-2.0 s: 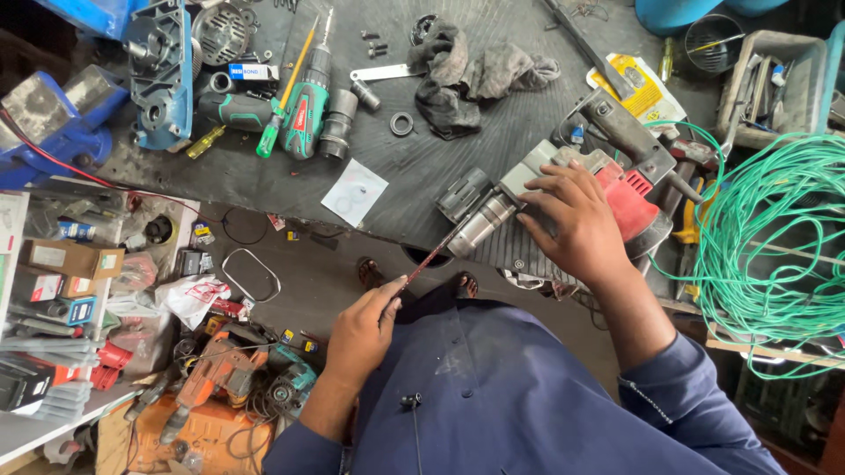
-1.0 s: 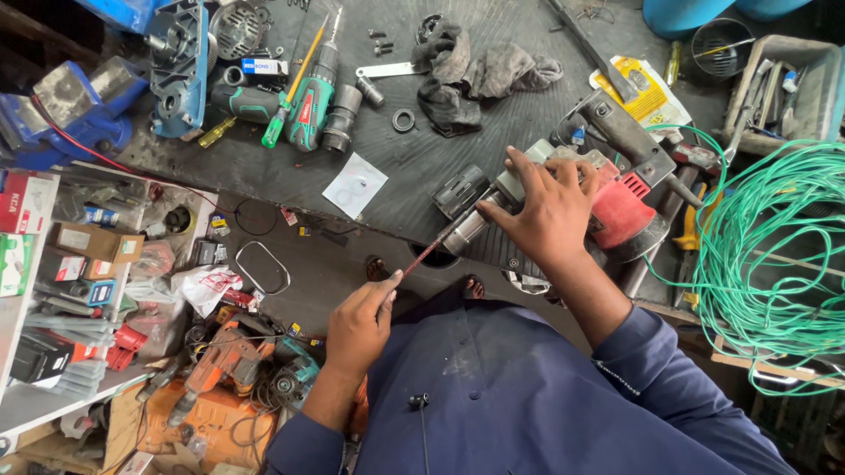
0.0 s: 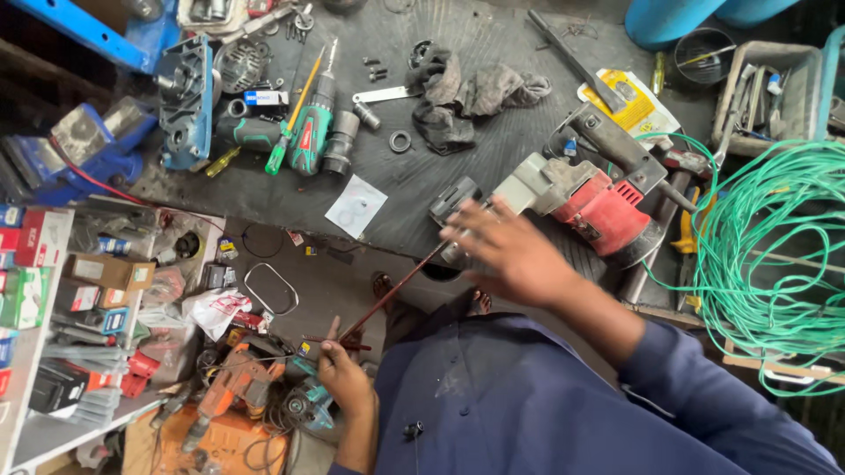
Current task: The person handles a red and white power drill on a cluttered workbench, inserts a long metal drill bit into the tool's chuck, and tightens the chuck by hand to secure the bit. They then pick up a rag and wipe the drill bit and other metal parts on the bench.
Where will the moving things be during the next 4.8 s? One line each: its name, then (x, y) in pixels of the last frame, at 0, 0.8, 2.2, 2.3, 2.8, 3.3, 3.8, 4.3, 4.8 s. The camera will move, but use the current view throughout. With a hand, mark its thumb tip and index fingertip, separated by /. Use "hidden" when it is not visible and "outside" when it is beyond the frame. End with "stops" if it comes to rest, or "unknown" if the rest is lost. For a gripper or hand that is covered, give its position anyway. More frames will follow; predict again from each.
long red T-handle wrench: (407, 280) (405, 290) (414, 278) (413, 277) (408, 282) (406, 286) (400, 289) (403, 289) (388, 298)
red and white power drill: (591, 198) (571, 183) (590, 200) stops
left hand: (324, 344)/(336, 322) (347, 343)/(346, 367) (336, 351)/(329, 341) (327, 347)/(350, 348) (336, 340)/(352, 355) (331, 352)/(329, 340) (341, 354)/(344, 351) (337, 338)/(352, 356) (324, 380)/(318, 369)
right hand: (473, 274)/(454, 229) (539, 218)/(589, 151) (380, 333)/(375, 325) (377, 334)/(374, 324) (371, 337)/(363, 329) (356, 343)/(363, 334) (358, 347)/(351, 334) stops

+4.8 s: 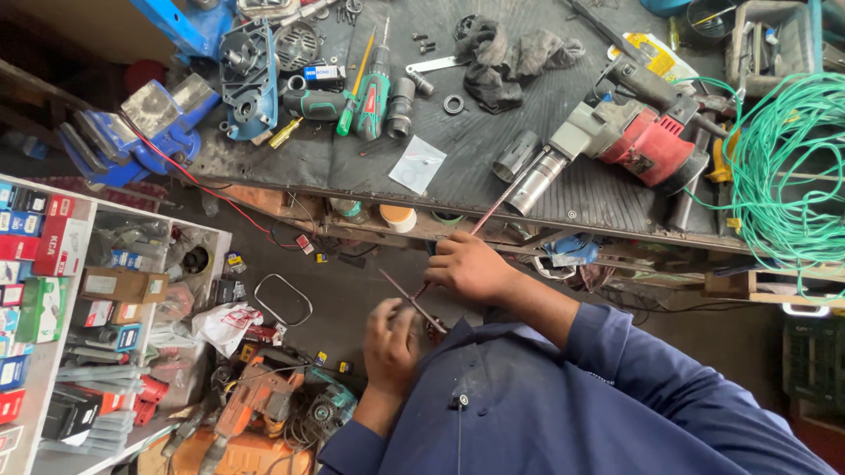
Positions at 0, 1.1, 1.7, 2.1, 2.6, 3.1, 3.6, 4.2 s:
long red T-handle wrench: (470, 235) (474, 227) (480, 218) (487, 218) (472, 235) (475, 231) (480, 227) (484, 223)
left hand: (416, 317)/(410, 307) (406, 328)/(405, 295) (408, 328)/(409, 317) (430, 323)/(434, 313) (416, 345)/(417, 353) (419, 340)/(424, 319) (403, 336)/(403, 313) (408, 349)/(410, 316)
right hand: (438, 288)/(433, 279) (436, 294)/(442, 275) (445, 271)/(453, 265) (448, 275)/(455, 268) (433, 293)/(444, 283) (438, 284)/(446, 277) (445, 280)/(453, 274) (450, 275)/(457, 269)

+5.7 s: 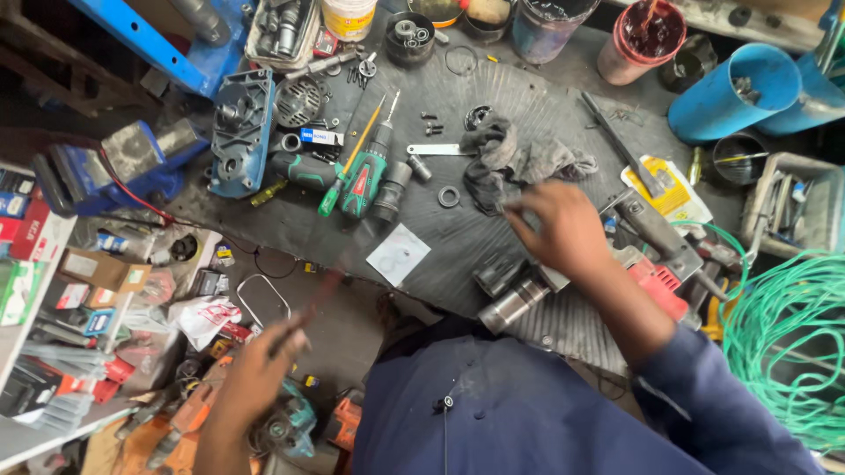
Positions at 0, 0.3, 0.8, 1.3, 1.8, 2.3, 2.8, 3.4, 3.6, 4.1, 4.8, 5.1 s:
long red T-handle wrench: (327, 288) (325, 159) (361, 130) stops
red and white power drill: (643, 274) (643, 274) (643, 274) (628, 280) (646, 293) (654, 277) (660, 284) (636, 286) (636, 286) (636, 286) (625, 270) (623, 283)
steel chuck barrel: (515, 303) (515, 303) (515, 303) (515, 303) (527, 297) (522, 309) (518, 326) (476, 312) (466, 310) (435, 299) (440, 243) (459, 246)
small steel striker piston: hidden hidden hidden hidden hidden hidden hidden (500, 302) (498, 302) (491, 304) (524, 205) (524, 205)
dark grey rag: (488, 165) (477, 191) (486, 173) (535, 172) (533, 159) stops
light grey rag: (551, 161) (551, 161) (551, 161) (565, 170) (567, 161) stops
left hand: (302, 336)/(301, 313) (289, 189)/(292, 168) (384, 167)/(389, 144) (547, 141)/(553, 131) (536, 329)/(525, 275) (552, 318)/(541, 299) (547, 351)/(546, 341) (471, 338)/(478, 295) (457, 335)/(465, 293) (420, 313)/(434, 282) (424, 263)/(435, 224) (444, 269)/(459, 241)
right hand: (510, 220)/(514, 210) (457, 155)/(472, 123) (556, 168)/(578, 155) (577, 255)/(598, 231) (571, 251)/(605, 220) (564, 245)/(589, 212) (567, 243)/(590, 211) (562, 265)/(584, 241) (503, 332)/(517, 287) (493, 313)/(502, 292) (630, 262)/(652, 256) (609, 203)/(641, 206)

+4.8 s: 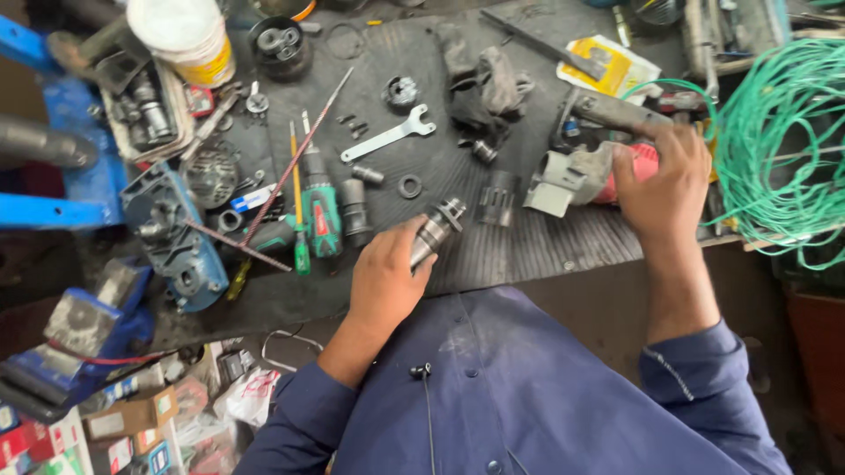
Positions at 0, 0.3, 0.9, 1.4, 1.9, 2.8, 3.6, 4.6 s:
red and white power drill: (617, 166) (615, 173) (648, 201) (711, 225) (718, 224) (726, 224) (702, 225) (726, 225)
steel chuck barrel: (433, 234) (451, 224) (441, 233) stops
left hand: (430, 261)/(420, 221) (450, 254)/(450, 222) (547, 244)/(547, 232) (607, 248)/(602, 235) (627, 252)/(616, 227) (623, 267)/(603, 237) (639, 265)/(624, 235) (715, 293)/(690, 228)
right hand: (617, 155)/(635, 139) (566, 105)/(594, 90) (698, 187)/(730, 168) (810, 231)/(806, 197) (813, 223)/(802, 192) (809, 207)/(840, 172) (722, 272)/(714, 220) (725, 260)/(756, 198)

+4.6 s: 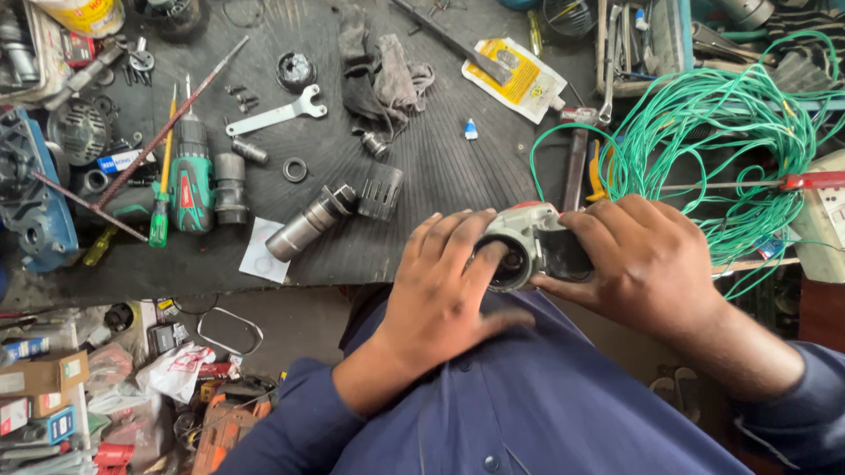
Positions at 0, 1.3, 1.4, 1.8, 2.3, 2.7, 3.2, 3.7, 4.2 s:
red and white power drill: (539, 245) (545, 249) (548, 249) (549, 251) (549, 244) (563, 223) (547, 148) (561, 138) (559, 147)
piston with connecting rod: hidden (453, 258) (454, 263) (454, 259) (454, 254) (424, 239) (419, 224) stops
dark grey rag: (360, 84) (360, 84) (360, 84) (360, 84) (360, 84) (360, 84) (360, 84) (356, 56) (407, 103)
light grey rag: (400, 77) (400, 77) (400, 77) (400, 77) (400, 77) (400, 77) (400, 77) (400, 77) (450, 75)
left hand: (520, 316)/(494, 244) (460, 263)/(458, 243) (457, 270)/(458, 252) (453, 262)/(455, 250) (443, 253)/(447, 240) (398, 245)/(397, 232) (414, 230)/(395, 203) (383, 115)/(372, 86) (371, 86)/(382, 73)
right hand: (539, 283)/(569, 221) (551, 266)/(597, 224) (553, 267)/(599, 226) (555, 268)/(602, 227) (557, 262)/(599, 221) (573, 248)/(614, 198) (566, 90)/(618, 75) (617, 80)/(650, 85) (449, 147)/(483, 66)

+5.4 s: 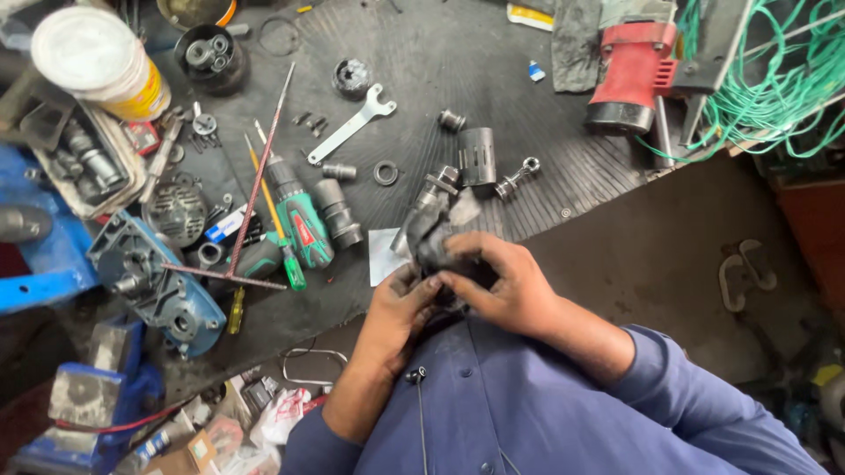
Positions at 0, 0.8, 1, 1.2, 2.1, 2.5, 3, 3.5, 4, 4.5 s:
steel chuck barrel: (429, 201) (429, 201) (429, 201) (429, 201) (429, 201) (429, 201) (425, 204) (430, 189) (497, 253) (499, 196)
piston with connecting rod: (516, 178) (515, 178) (519, 171) (573, 151) (559, 158) (498, 98) (496, 107) stops
dark grey rag: (446, 240) (425, 209) (470, 171) (552, 147) (492, 194) (408, 260) (336, 235) (407, 252) (397, 253) (463, 171)
left hand: (427, 284)/(433, 273) (425, 235)/(420, 216) (479, 222)/(484, 195) (579, 184)/(559, 160) (460, 174)/(488, 174) (377, 272)/(389, 251) (363, 257)/(364, 252) (408, 262)/(412, 249) (420, 289)/(430, 272) (490, 216)/(488, 192)
right hand: (450, 275)/(457, 254) (545, 171)/(538, 156) (552, 174)/(549, 156) (589, 161)/(582, 143) (601, 136)/(600, 136) (529, 126)/(512, 111) (440, 205)/(432, 203) (410, 212)/(415, 200) (480, 287)/(457, 224) (485, 222)/(493, 179)

